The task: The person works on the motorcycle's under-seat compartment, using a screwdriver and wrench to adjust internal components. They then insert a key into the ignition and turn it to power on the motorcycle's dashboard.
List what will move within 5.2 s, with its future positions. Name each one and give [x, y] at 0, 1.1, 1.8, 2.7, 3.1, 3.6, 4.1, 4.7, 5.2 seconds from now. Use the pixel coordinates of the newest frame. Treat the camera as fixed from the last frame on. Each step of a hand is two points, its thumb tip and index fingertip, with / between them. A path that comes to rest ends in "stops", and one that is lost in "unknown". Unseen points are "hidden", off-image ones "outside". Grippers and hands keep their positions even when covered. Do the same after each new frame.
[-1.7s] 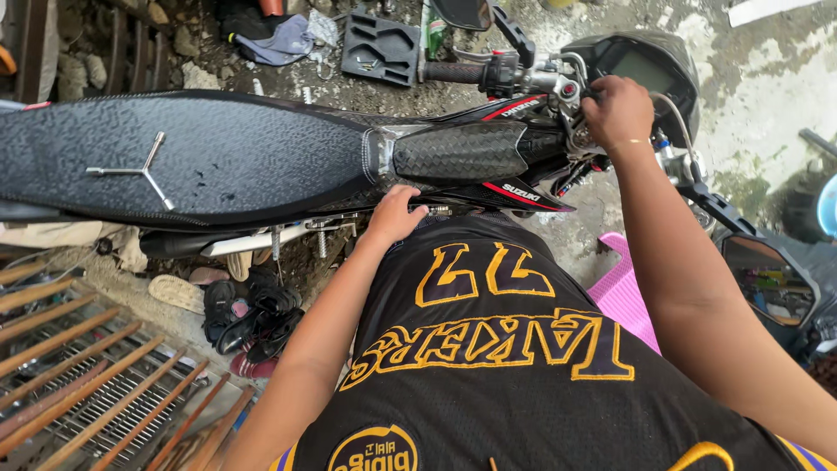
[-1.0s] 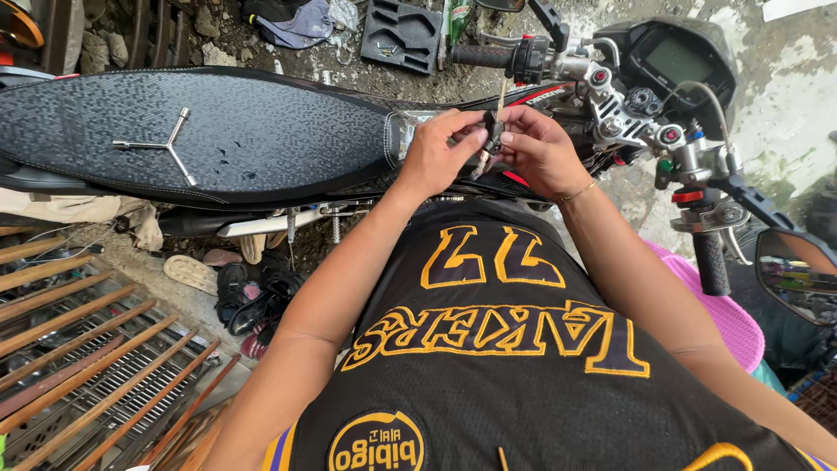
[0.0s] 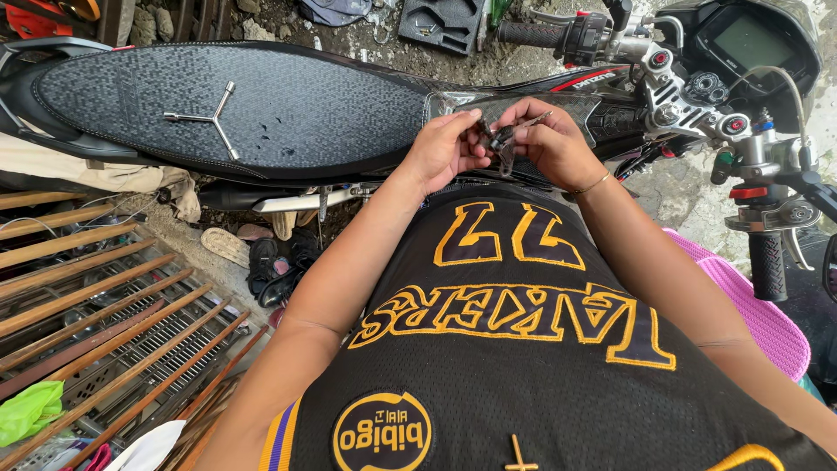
bunch of keys: [500, 137] [521, 125] [503, 142] [481, 137] [477, 110] [465, 93] [454, 79] [512, 86] [540, 80]
carbon-pattern compartment cover: [507, 109] [507, 109] [507, 109] [507, 109] [507, 109] [507, 109] [525, 114] [531, 106] [548, 105]
left hand: [474, 111]/[478, 128] [491, 121]/[492, 135] [484, 111]/[493, 128] [462, 119]/[469, 140] [467, 170]/[455, 146] [480, 146]/[448, 128] [487, 121]/[469, 118] [513, 108]/[501, 98] [530, 97]/[515, 79]
right hand: [519, 132]/[506, 120] [533, 116]/[519, 128] [512, 144]/[496, 145] [485, 145]/[487, 151] [478, 117]/[488, 111] [467, 93]/[466, 95] [472, 96]/[484, 95] [519, 90]/[523, 79] [543, 92]/[545, 77]

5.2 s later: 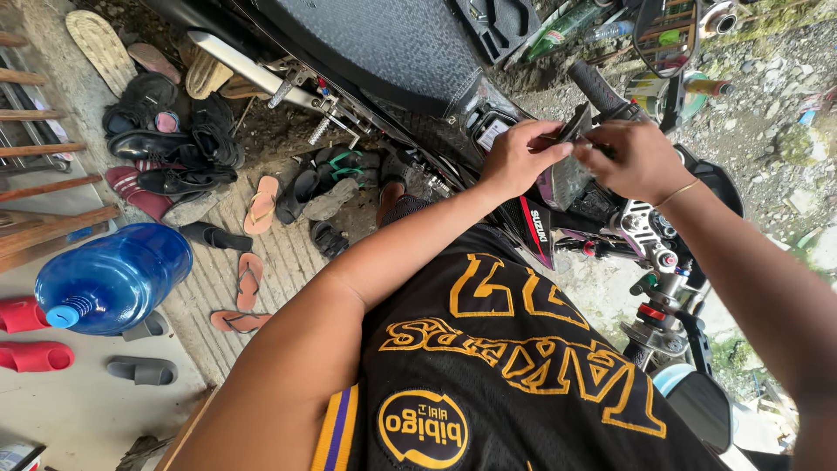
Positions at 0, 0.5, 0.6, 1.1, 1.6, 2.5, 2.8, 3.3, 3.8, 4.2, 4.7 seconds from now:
bunch of keys: [583, 141] [615, 155] [616, 161] [618, 185] [634, 166] [622, 166] [628, 183] [636, 191] [626, 168] [618, 162] [608, 175]
carbon-pattern compartment cover: [566, 164] [587, 133] [589, 132] [600, 140] [595, 137] [594, 136] [596, 142] [597, 145] [582, 146] stops
left hand: [565, 148]/[559, 124] [593, 160]/[588, 126] [594, 163]/[595, 126] [586, 178]/[595, 137] [581, 173]/[589, 133] [584, 170]/[589, 135] [584, 175]/[590, 139] [581, 181]/[589, 146] [570, 176]/[578, 141] [568, 174]/[575, 131] [571, 179]/[593, 117]
right hand: [580, 153]/[585, 142] [619, 154]/[634, 155] [624, 155]/[637, 167] [640, 160]/[606, 176] [615, 173]/[635, 160] [624, 167]/[626, 169] [633, 157]/[636, 196] [643, 166]/[618, 184] [608, 183]/[630, 167] [614, 167]/[636, 150] [623, 147]/[626, 187]

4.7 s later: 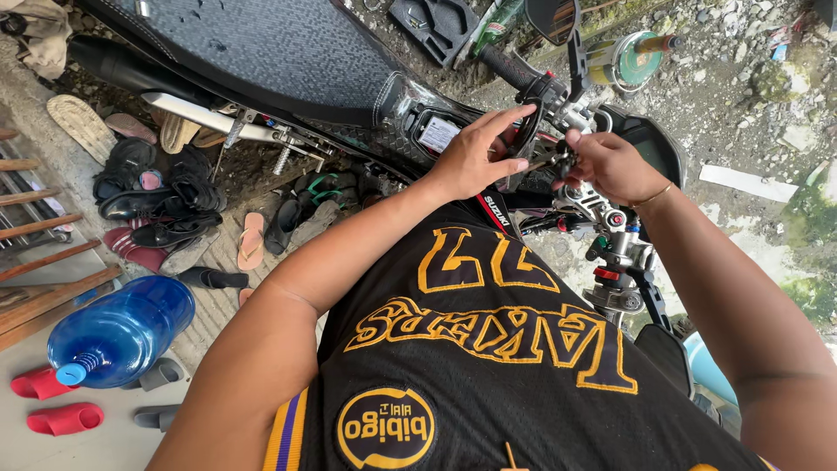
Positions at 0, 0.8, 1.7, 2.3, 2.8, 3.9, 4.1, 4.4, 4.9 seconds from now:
left hand: [526, 167]/[534, 104] [521, 166]/[525, 107] [516, 166]/[506, 146] [513, 159]/[509, 130] [512, 166]/[527, 108] [512, 175]/[530, 117] [515, 173]/[529, 118] [514, 169]/[525, 114] [507, 168]/[519, 114]
right hand: [573, 128]/[583, 166] [557, 154]/[571, 142] [557, 165]/[575, 147] [547, 157]/[567, 130] [562, 133]/[572, 169] [547, 172]/[570, 153] [546, 166]/[571, 145] [547, 163]/[568, 149] [559, 134]/[565, 174]

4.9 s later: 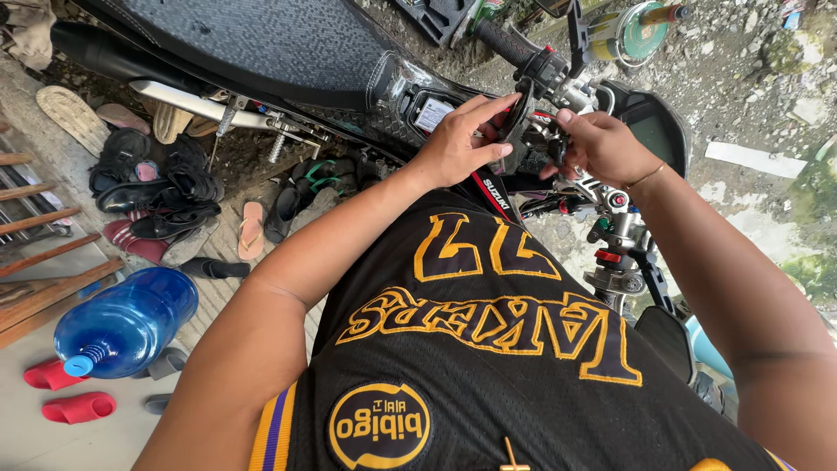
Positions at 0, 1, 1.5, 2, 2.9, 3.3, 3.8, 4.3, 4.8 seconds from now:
bunch of keys: [557, 144] [559, 126] [547, 125] [557, 128] [545, 111] [549, 123] [545, 125] [546, 120] [533, 120]
left hand: [508, 150]/[518, 92] [509, 146]/[519, 90] [507, 137]/[517, 82] [508, 149]/[521, 91] [501, 128]/[507, 76] [499, 136]/[506, 83] stops
right hand: [562, 112]/[569, 154] [547, 137]/[575, 117] [556, 103]/[569, 129] [553, 128]/[561, 140] [540, 123]/[571, 115] [550, 93]/[564, 138] [535, 119]/[548, 126] [533, 132]/[559, 107] [544, 99]/[549, 138]

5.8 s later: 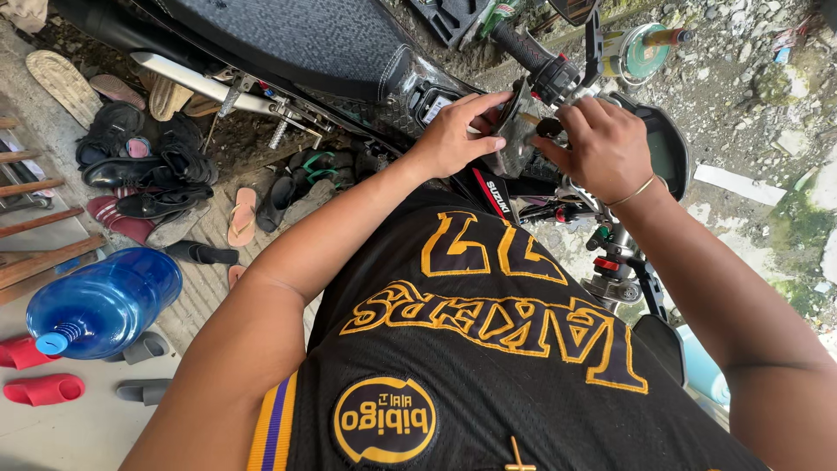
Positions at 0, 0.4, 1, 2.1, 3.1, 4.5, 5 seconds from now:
bunch of keys: [548, 128] [542, 128] [545, 138] [530, 125] [480, 118] [442, 110] [422, 122]
carbon-pattern compartment cover: [517, 128] [516, 131] [519, 126] [510, 126] [502, 138] [487, 119] [476, 131]
left hand: [501, 143]/[509, 91] [502, 141]/[510, 92] [501, 142]/[510, 90] [493, 138]/[497, 90] [466, 123]/[464, 112] [427, 149]/[430, 110] [421, 145]/[423, 134]
right hand: [534, 139]/[562, 118] [532, 136]/[560, 135] [554, 114]/[550, 129] [541, 112]/[564, 139] [488, 116]/[505, 116] [460, 121]/[461, 89] [455, 162]/[435, 119]

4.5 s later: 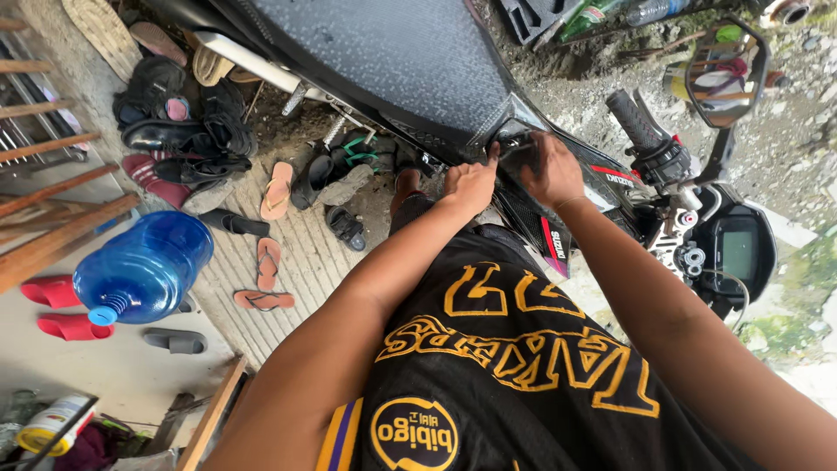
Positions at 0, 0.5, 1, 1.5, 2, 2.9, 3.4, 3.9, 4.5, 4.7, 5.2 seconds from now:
bunch of keys: [504, 144] [481, 155] hidden hidden hidden [500, 126] [491, 134] [557, 177] [675, 370] [722, 407] [723, 394]
carbon-pattern compartment cover: [552, 173] [533, 181] [543, 175] [540, 175] [542, 171] [549, 170] [550, 173] [585, 201] stops
left hand: [478, 180]/[491, 141] [475, 179]/[479, 167] [498, 133]/[496, 127] [492, 132]/[491, 123] [483, 125]/[487, 118] [486, 123]/[490, 116] [488, 116]/[489, 111] [561, 195]/[567, 185] [685, 378]/[684, 372] [723, 410]/[720, 405] [728, 402]/[727, 396]
right hand: [524, 169]/[533, 135] [506, 206]/[497, 157] [502, 188]/[491, 146] [495, 176]/[489, 135] [492, 183]/[488, 142] [492, 174]/[484, 130] [488, 178]/[485, 134] [564, 233]/[587, 210] [724, 405]/[692, 400] [754, 441]/[724, 427] [737, 400]/[698, 411]

